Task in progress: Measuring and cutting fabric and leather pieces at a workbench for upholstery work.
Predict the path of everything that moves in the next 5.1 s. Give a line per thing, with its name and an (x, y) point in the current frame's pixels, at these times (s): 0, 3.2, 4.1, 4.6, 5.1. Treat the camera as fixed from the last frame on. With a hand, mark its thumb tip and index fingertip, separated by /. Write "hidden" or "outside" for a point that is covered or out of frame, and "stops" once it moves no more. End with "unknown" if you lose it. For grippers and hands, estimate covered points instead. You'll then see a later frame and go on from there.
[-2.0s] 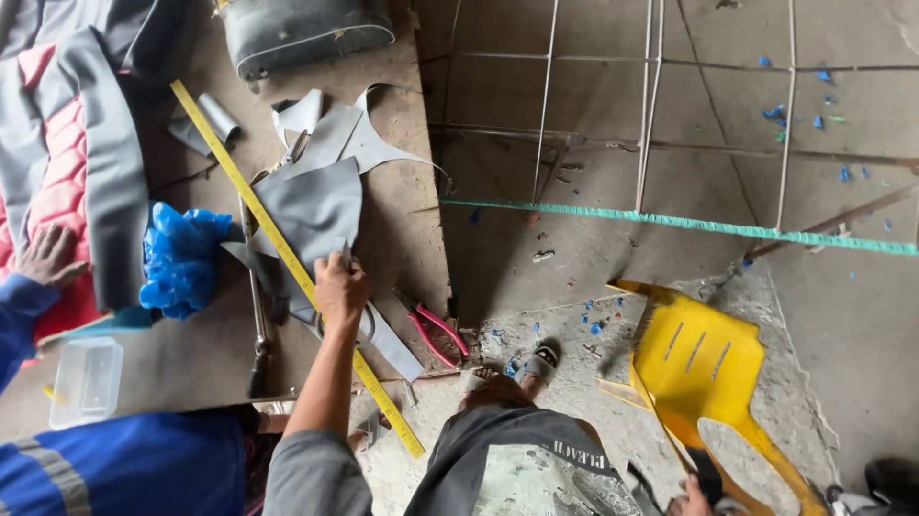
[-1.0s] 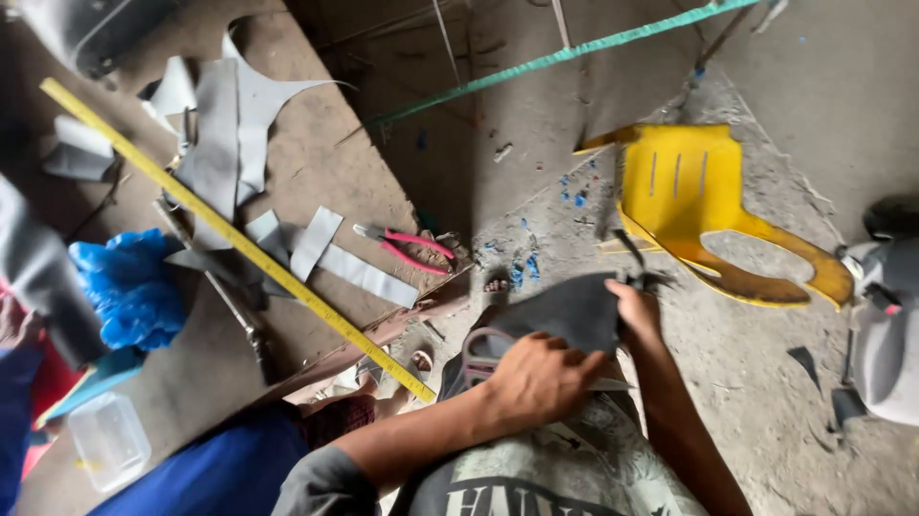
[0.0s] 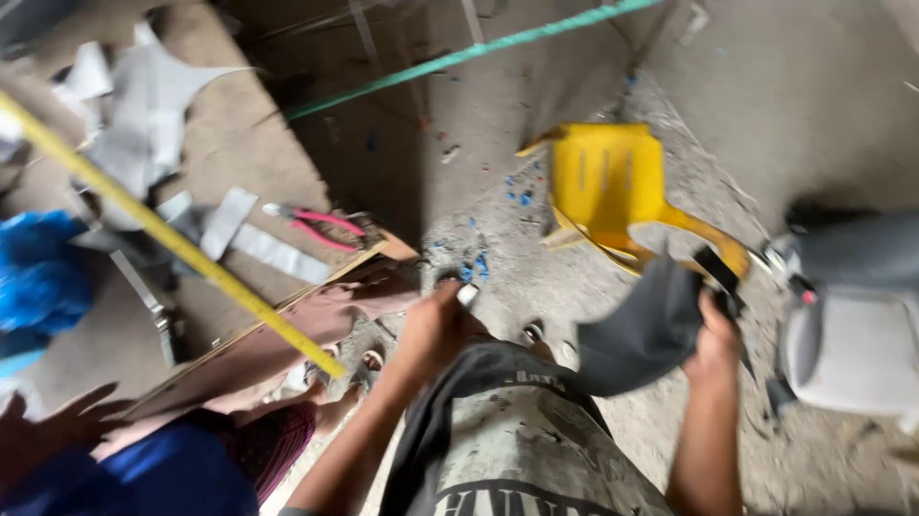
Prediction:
wide dark gray leather piece: (643, 333) outside outside outside outside
bunch of black strap scraps: (719, 275) (693, 53) outside outside outside
left hand: (466, 316)/(461, 302) outside outside outside outside
right hand: (695, 279)/(692, 280) (687, 46)/(697, 64) outside unknown

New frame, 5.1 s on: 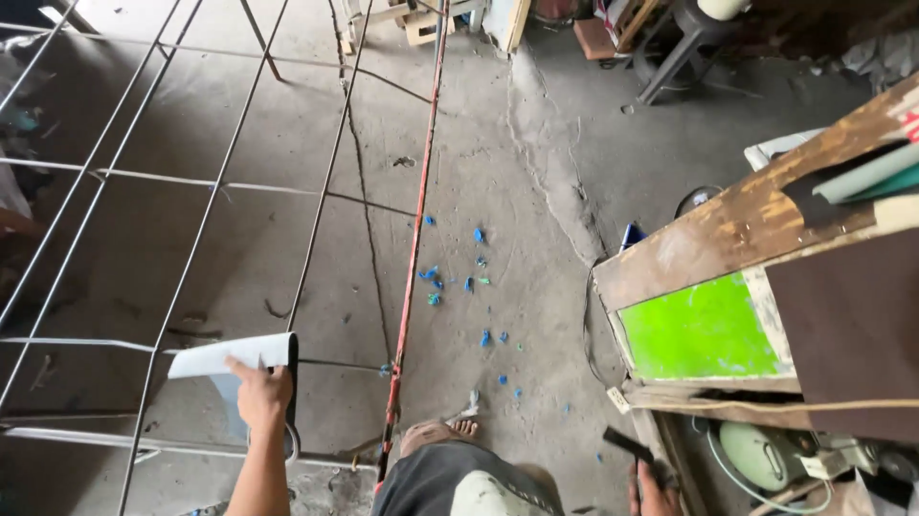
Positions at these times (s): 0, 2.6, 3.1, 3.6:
wide dark gray leather piece: (234, 365) (275, 308) stops
large scissors with dark handles: (292, 427) hidden hidden (550, 140)
bunch of black strap scraps: (632, 449) hidden (427, 53) (433, 59)

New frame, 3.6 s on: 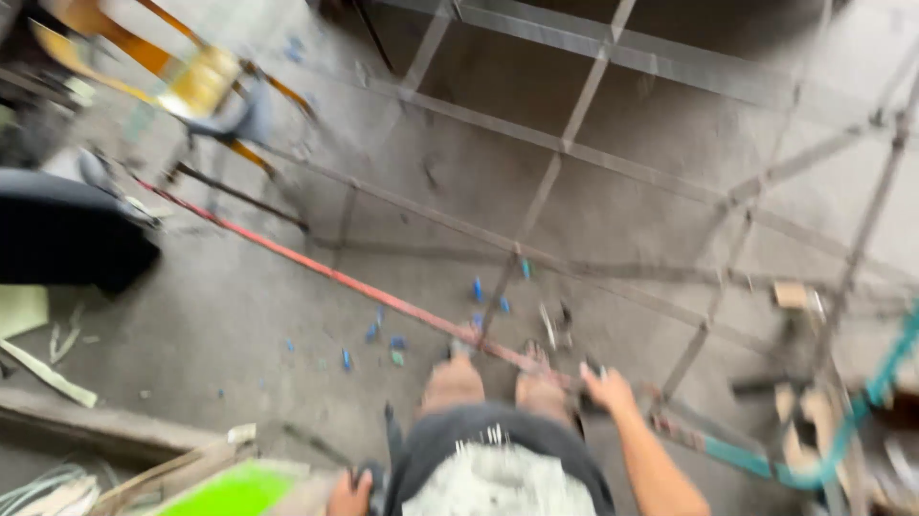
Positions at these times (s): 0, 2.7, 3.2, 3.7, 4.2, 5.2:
large scissors with dark handles: (373, 473) hidden hidden outside outside outside
bunch of black strap scraps: (593, 380) hidden hidden hidden (772, 374) (772, 374)

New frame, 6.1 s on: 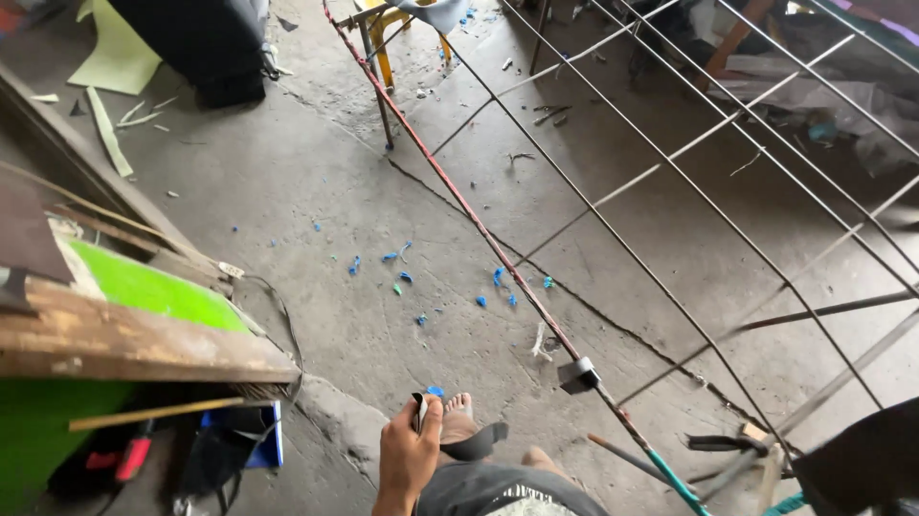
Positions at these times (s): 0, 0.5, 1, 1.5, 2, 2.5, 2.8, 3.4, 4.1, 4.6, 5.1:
large scissors with dark handles: (421, 413) (404, 231) (408, 124) (388, 94) (334, 120) (346, 107) (347, 92) (394, 54) (390, 68) stops
long black leather scrap with white backing: hidden hidden (630, 114) (482, 61) outside outside outside (444, 17) (430, 21) (423, 16) (421, 20)
narrow gray and white leather strip: (474, 441) (399, 269) (437, 144) (410, 142) stops
left hand: (433, 398)/(435, 411) (428, 184)/(429, 194) (428, 87)/(424, 96) (422, 45)/(403, 60) (354, 104)/(355, 112) (345, 94)/(354, 108) (353, 92)/(357, 101) (395, 56)/(398, 63) (391, 70)/(389, 78) (388, 75)/(380, 79) (385, 76)/(374, 79)

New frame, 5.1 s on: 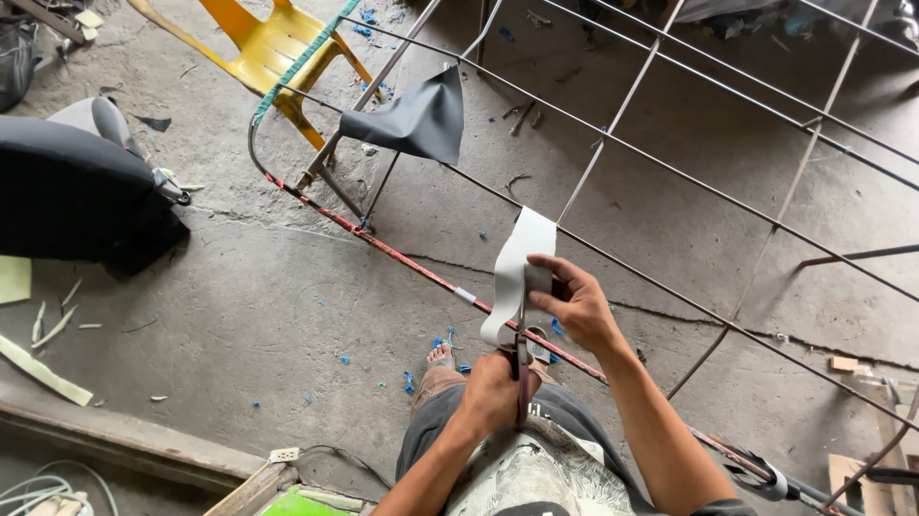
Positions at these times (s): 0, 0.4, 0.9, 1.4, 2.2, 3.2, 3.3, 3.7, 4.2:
long black leather scrap with white backing: (523, 268) (519, 266) (518, 267) (520, 266) (523, 258) (514, 272) (518, 282) (514, 282) (507, 280)
left hand: (528, 379)/(521, 392) (526, 373)/(520, 380) (524, 378)/(520, 376) (533, 382)/(524, 380) (533, 378)/(524, 383) (538, 377)/(529, 381) (535, 374)/(526, 379) (527, 373)/(521, 373) (525, 373)/(519, 375)
right hand: (528, 301)/(530, 260) (522, 331)/(529, 257) (521, 321)/(529, 258) (524, 303)/(531, 261) (529, 306)/(534, 264) (531, 300)/(536, 259) (529, 307)/(534, 261) (528, 331)/(535, 258) (514, 314)/(523, 256)

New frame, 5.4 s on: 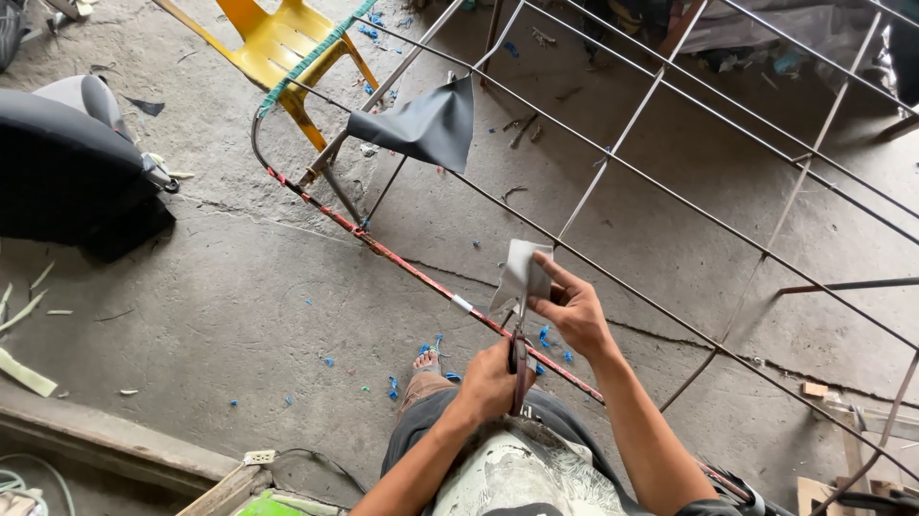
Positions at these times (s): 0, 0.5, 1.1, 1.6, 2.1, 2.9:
large scissors with dark handles: (517, 354) (509, 341) (447, 345) (359, 315) (159, 226) (159, 141)
long black leather scrap with white backing: (523, 275) (514, 291) (454, 287) (394, 233) (373, 180) (366, 203)
left hand: (530, 375)/(521, 368) (523, 368)/(511, 359) (447, 360)/(440, 348) (354, 333)/(349, 326) (173, 224)/(177, 222) (150, 155)/(157, 156)
right hand: (523, 303)/(533, 254) (516, 323)/(528, 259) (435, 293)/(462, 260) (387, 220)/(399, 210) (381, 173)/(387, 185) (334, 243)/(332, 245)

